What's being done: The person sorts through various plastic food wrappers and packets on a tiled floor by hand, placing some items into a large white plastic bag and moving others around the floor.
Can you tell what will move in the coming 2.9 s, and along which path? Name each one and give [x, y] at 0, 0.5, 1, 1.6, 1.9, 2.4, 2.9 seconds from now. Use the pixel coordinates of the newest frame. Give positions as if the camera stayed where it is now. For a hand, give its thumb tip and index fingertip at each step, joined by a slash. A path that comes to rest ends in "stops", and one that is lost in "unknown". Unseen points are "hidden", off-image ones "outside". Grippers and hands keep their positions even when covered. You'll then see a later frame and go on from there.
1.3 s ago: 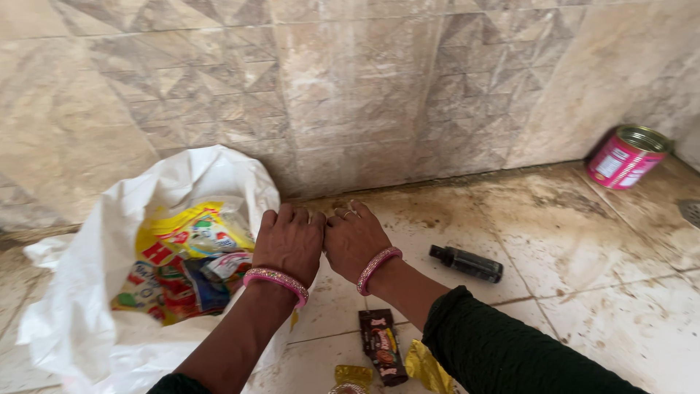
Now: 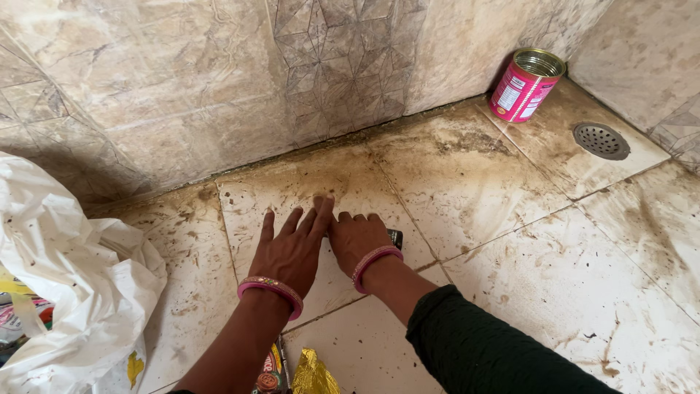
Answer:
small black bottle: [392, 239] [290, 202] [231, 170] [72, 202] outside outside [27, 285]
left hand: [302, 243]/[327, 195] [294, 221]/[274, 157] [234, 217]/[209, 135] [104, 204]/[41, 158] outside outside [2, 319]/[3, 285]
right hand: [345, 247]/[337, 218] [290, 197]/[288, 165] [227, 181]/[235, 146] [88, 169]/[120, 184] outside/[42, 191] [57, 302]/[97, 213] [86, 276]/[65, 210]

